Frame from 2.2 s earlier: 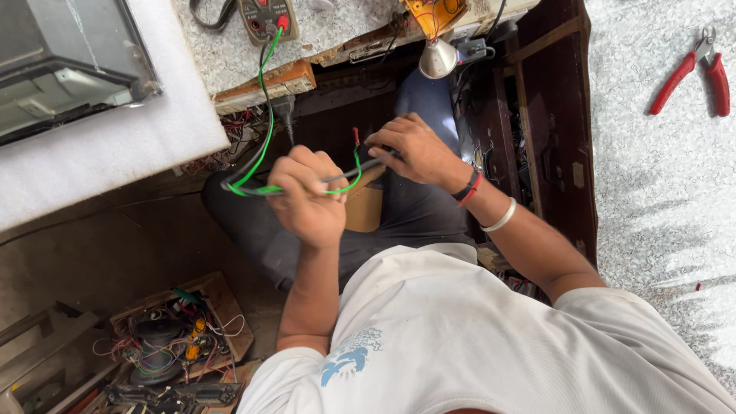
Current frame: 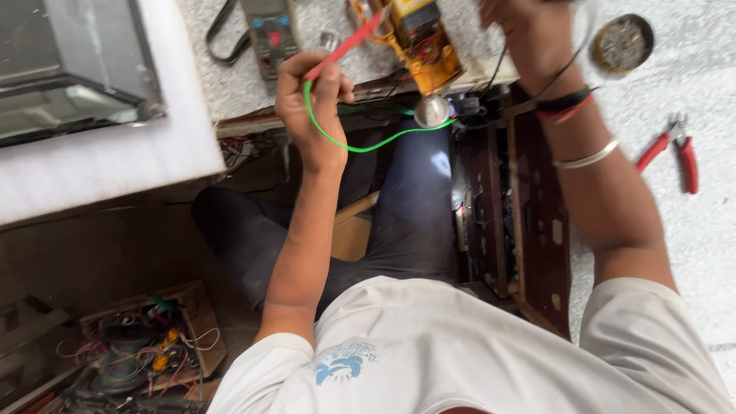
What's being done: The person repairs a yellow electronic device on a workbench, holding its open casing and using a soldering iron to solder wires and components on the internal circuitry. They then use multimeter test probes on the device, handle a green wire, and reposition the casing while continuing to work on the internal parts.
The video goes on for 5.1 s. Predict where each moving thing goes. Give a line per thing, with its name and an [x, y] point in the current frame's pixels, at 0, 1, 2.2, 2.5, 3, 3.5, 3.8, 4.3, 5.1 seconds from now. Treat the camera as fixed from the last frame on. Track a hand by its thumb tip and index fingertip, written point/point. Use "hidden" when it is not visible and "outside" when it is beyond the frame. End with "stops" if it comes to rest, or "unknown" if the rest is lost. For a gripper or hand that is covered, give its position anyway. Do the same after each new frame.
red test probe with green lead: [347, 45] [349, 81] [367, 65] [368, 68] [368, 69] [366, 69] [365, 69] [341, 130] [378, 142]
black test probe: hidden [511, 46] [510, 40] [510, 43] [509, 45] [507, 46] [506, 46] [528, 113] [481, 122]
left hand: [330, 64]/[325, 60] [343, 85]/[318, 76] [374, 67]/[369, 56] [373, 69]/[369, 61] [373, 69]/[369, 61] [372, 69]/[368, 62] [371, 70]/[365, 61] [354, 137]/[352, 118] [398, 132]/[389, 120]
right hand: outside/[489, 8] [463, 28]/[455, 40] [469, 22]/[454, 32] [469, 23]/[452, 33] [468, 24]/[453, 34] [467, 25]/[450, 34] [465, 28]/[452, 35] [494, 68]/[492, 54] [444, 129]/[465, 100]

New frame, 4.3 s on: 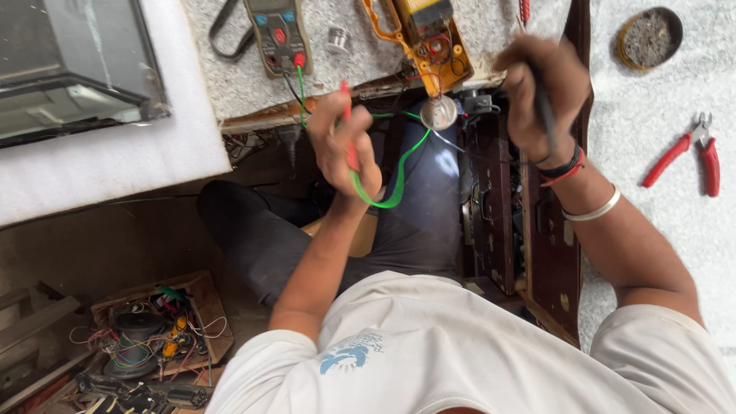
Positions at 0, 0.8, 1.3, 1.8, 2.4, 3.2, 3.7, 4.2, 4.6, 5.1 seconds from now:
red test probe with green lead: [350, 129] [386, 138] [390, 82] [385, 111] [328, 151] [350, 85] [342, 59] [352, 51] [360, 56] [363, 58]
black test probe: [544, 113] [493, 119] [501, 124] [458, 152] [539, 112] [546, 56] [534, 36] [523, 17] [514, 2] [519, 4]
left hand: [363, 136]/[360, 116] [406, 127]/[398, 115] [404, 82]/[386, 59] [415, 111]/[416, 92] [330, 129]/[351, 111] [366, 79]/[370, 62] [360, 52]/[361, 40] [373, 45]/[370, 34] [382, 48]/[378, 36] [384, 52]/[381, 39]
right hand: [510, 65]/[508, 49] [455, 125]/[477, 96] [464, 104]/[481, 92] [417, 122]/[439, 114] [505, 78]/[500, 76] [516, 31]/[483, 33] [466, 14]/[463, 20] [470, 6]/outside [472, 9]/outside [475, 14]/[469, 5]

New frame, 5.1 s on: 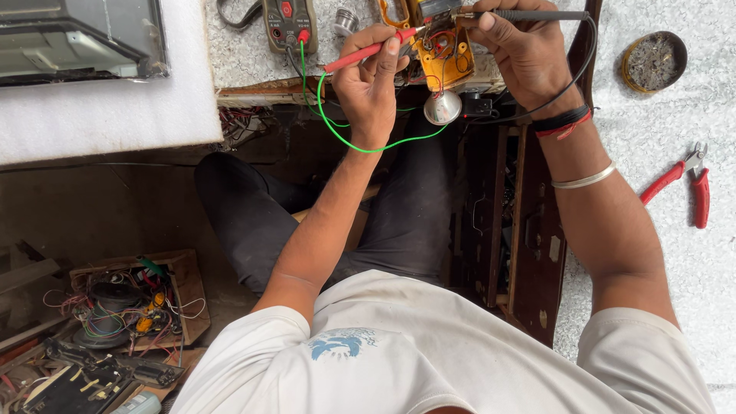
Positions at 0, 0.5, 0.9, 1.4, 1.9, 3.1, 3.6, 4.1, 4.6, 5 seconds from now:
red test probe with green lead: [370, 49] [371, 50] [371, 49] [372, 49] [371, 51] [361, 54] [331, 175] [343, 182] stops
black test probe: [530, 15] [531, 15] [532, 15] [530, 15] [526, 15] [533, 22] [454, 174] [428, 184] [434, 179] [433, 175]
left hand: [392, 46]/[391, 34] [394, 45]/[394, 33] [394, 45]/[394, 32] [394, 44]/[394, 31] [394, 44]/[394, 32] [379, 48]/[380, 36] [341, 165]/[347, 156] [352, 172]/[358, 166] stops
right hand: [485, 20]/[481, 10] [487, 19]/[484, 9] [487, 20]/[483, 8] [485, 19]/[483, 7] [484, 20]/[481, 7] [493, 17]/[490, 11] [407, 168]/[410, 157] [388, 184]/[387, 172] [391, 176]/[389, 163] [391, 171]/[389, 158]

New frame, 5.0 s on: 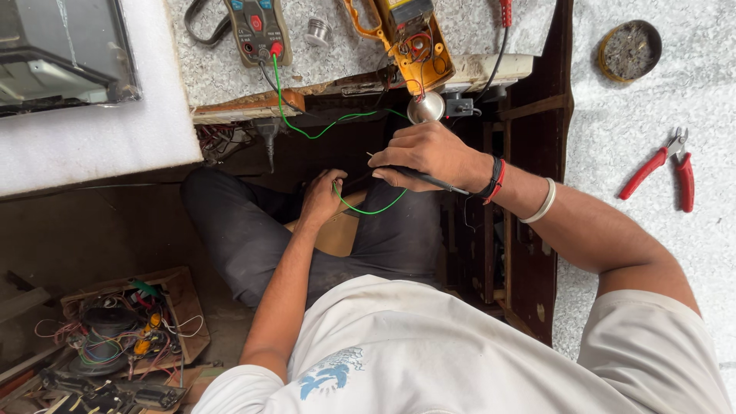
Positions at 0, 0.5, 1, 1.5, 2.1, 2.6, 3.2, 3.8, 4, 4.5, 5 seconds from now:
red test probe with green lead: [337, 184] [343, 184] [338, 176] [336, 174] [327, 174] [323, 172] [330, 195] [337, 177] [333, 166] [334, 175] [340, 173]
black test probe: [421, 176] [425, 173] [426, 179] [427, 176] [437, 152] [467, 173] [409, 189] [422, 177] [416, 168] [420, 172] [422, 172]
left hand: [345, 173]/[350, 168] [351, 172]/[356, 167] [349, 163]/[351, 158] [351, 156]/[351, 152] [343, 153]/[342, 151] [336, 157]/[336, 152] [322, 176]/[349, 182] [363, 169]/[366, 154] [354, 152]/[360, 149] [356, 161]/[360, 155] [365, 159]/[369, 154]
right hand: [379, 176]/[376, 163] [379, 169]/[376, 157] [381, 172]/[377, 160] [382, 172]/[378, 162] [399, 130]/[395, 113] [421, 153]/[423, 140] [377, 191]/[365, 167] [381, 168]/[374, 153] [382, 155]/[380, 141] [385, 160]/[377, 147] [383, 163]/[384, 147]

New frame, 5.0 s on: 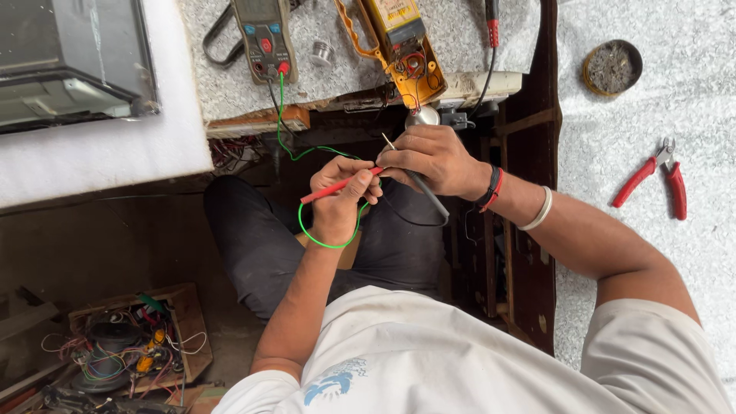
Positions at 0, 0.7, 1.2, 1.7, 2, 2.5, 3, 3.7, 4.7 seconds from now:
red test probe with green lead: [342, 185] [332, 183] [337, 189] [337, 188] [337, 189] [328, 158] [357, 91] [359, 98] [361, 99]
black test probe: [420, 183] [466, 145] [409, 198] [384, 203] [385, 203] [503, 117] [479, 80] stops
left hand: [366, 172]/[370, 167] [355, 170]/[357, 163] [363, 176]/[366, 174] [363, 175]/[366, 170] [365, 176]/[367, 171] [353, 144]/[349, 134] [385, 71]/[377, 65] [385, 79]/[379, 72] [387, 80]/[380, 72]
right hand: [383, 175]/[384, 159] [422, 140]/[427, 106] [385, 185]/[371, 177] [383, 175]/[375, 164] [385, 172]/[374, 161] [478, 94]/[454, 70] [455, 61]/[464, 59] stops

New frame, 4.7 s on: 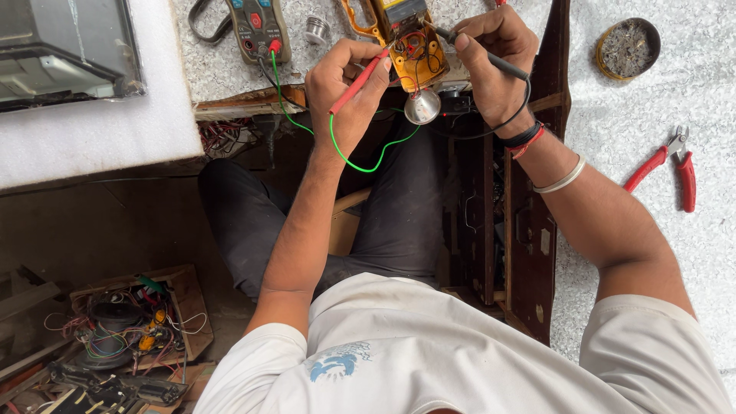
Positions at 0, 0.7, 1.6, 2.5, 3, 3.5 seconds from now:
red test probe with green lead: [360, 80] [363, 81] [366, 82] [361, 89] [359, 188] [379, 186]
black test probe: [488, 55] [487, 54] [491, 51] [505, 57] [419, 178] [494, 116]
left hand: [388, 60]/[380, 51] [387, 60]/[381, 53] [390, 60]/[384, 53] [383, 64]/[379, 55] [393, 164]/[393, 154] [411, 172]/[410, 166]
right hand: [461, 39]/[469, 41] [462, 37]/[471, 40] [466, 33]/[474, 36] [484, 29]/[491, 33] [395, 169]/[395, 163] [457, 120]/[473, 91]

